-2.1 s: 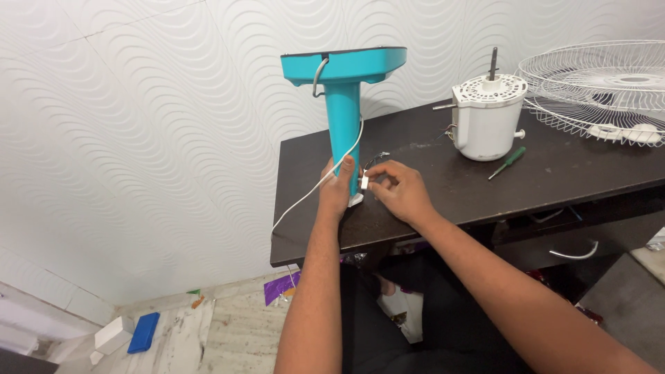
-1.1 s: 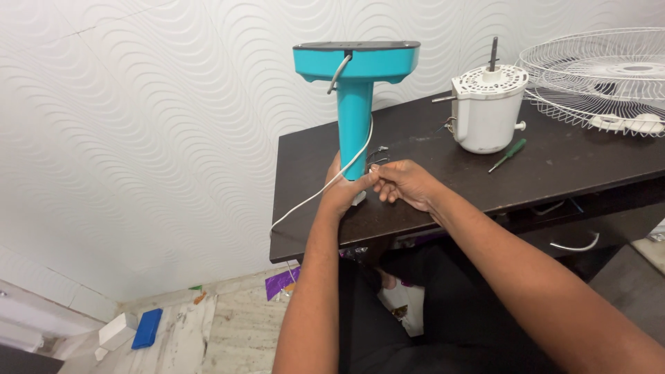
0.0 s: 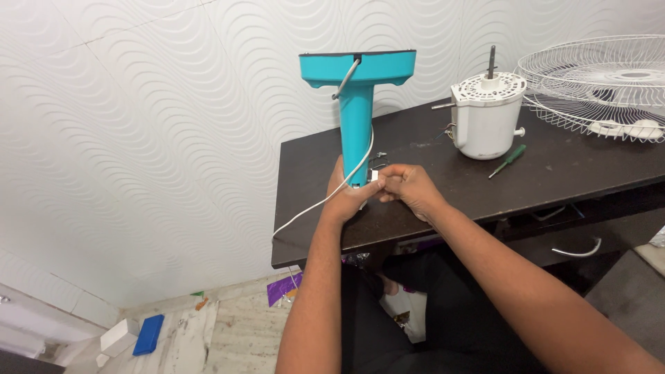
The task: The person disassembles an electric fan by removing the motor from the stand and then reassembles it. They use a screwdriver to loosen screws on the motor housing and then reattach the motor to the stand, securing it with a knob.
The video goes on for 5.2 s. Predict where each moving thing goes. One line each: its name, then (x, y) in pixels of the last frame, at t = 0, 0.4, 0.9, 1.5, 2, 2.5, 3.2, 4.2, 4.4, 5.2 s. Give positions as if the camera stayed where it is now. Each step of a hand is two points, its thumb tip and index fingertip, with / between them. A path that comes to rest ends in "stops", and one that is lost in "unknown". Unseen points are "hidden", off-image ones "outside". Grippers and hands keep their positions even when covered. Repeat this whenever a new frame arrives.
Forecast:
left hand: (386, 180)/(363, 157) (387, 189)/(361, 159) (385, 178)/(361, 156) (379, 177)/(363, 156) (378, 176)/(362, 157) (378, 176)/(361, 157) (377, 171)/(359, 157) (351, 166)/(357, 163) (351, 167)/(358, 163) (362, 165)/(358, 162)
right hand: (380, 180)/(376, 176) (379, 178)/(376, 177) (377, 176)/(379, 176) (385, 178)/(391, 149) (399, 171)/(401, 153) (403, 185)/(399, 192) (399, 178)/(392, 174) (376, 179)/(371, 175) (375, 178)/(373, 178) (378, 181)/(376, 186)

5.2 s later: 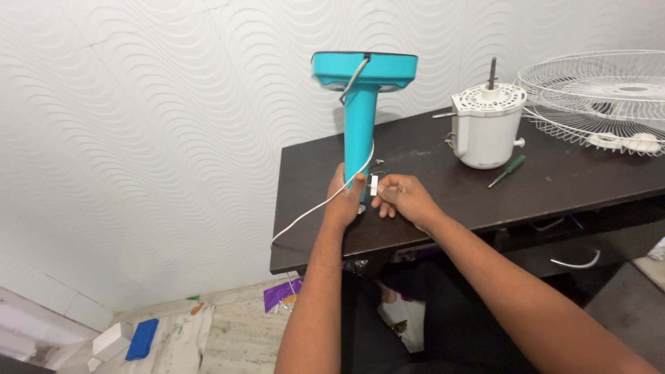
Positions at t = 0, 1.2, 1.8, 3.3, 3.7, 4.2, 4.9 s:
teal fan stand with white cord: (361, 110) (355, 110) (374, 111) (369, 110) stops
left hand: (363, 173)/(358, 170) (356, 172)/(358, 168) (348, 166)/(363, 170) stops
right hand: (378, 189)/(376, 194) (377, 187)/(374, 183) (386, 183)/(381, 187) (382, 178)/(385, 197) (379, 184)/(375, 180) (376, 185)/(374, 188) (378, 186)/(377, 191)

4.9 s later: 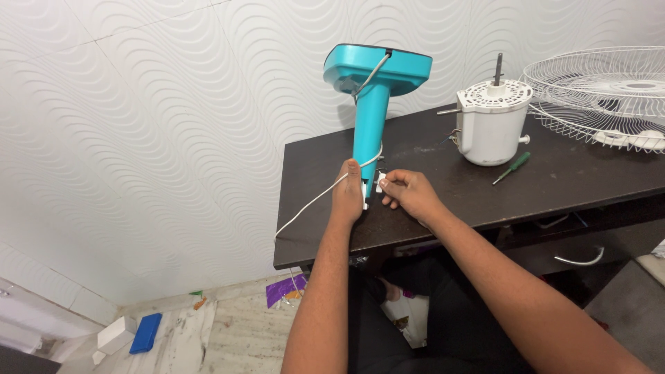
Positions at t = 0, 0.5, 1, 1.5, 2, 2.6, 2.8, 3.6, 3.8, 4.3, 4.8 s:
left hand: (350, 160)/(365, 168) (352, 162)/(366, 170) (351, 160)/(365, 167) (351, 159)/(364, 167) (350, 160)/(362, 168) (346, 159)/(359, 164) stops
right hand: (381, 183)/(380, 188) (379, 188)/(377, 184) (379, 187)/(377, 182) (379, 190)/(378, 181) (382, 185)/(383, 182) (398, 177)/(395, 169) (406, 175)/(402, 163) (416, 155)/(394, 159) (415, 170)/(407, 155) (406, 188)/(401, 139) (400, 193)/(393, 165)

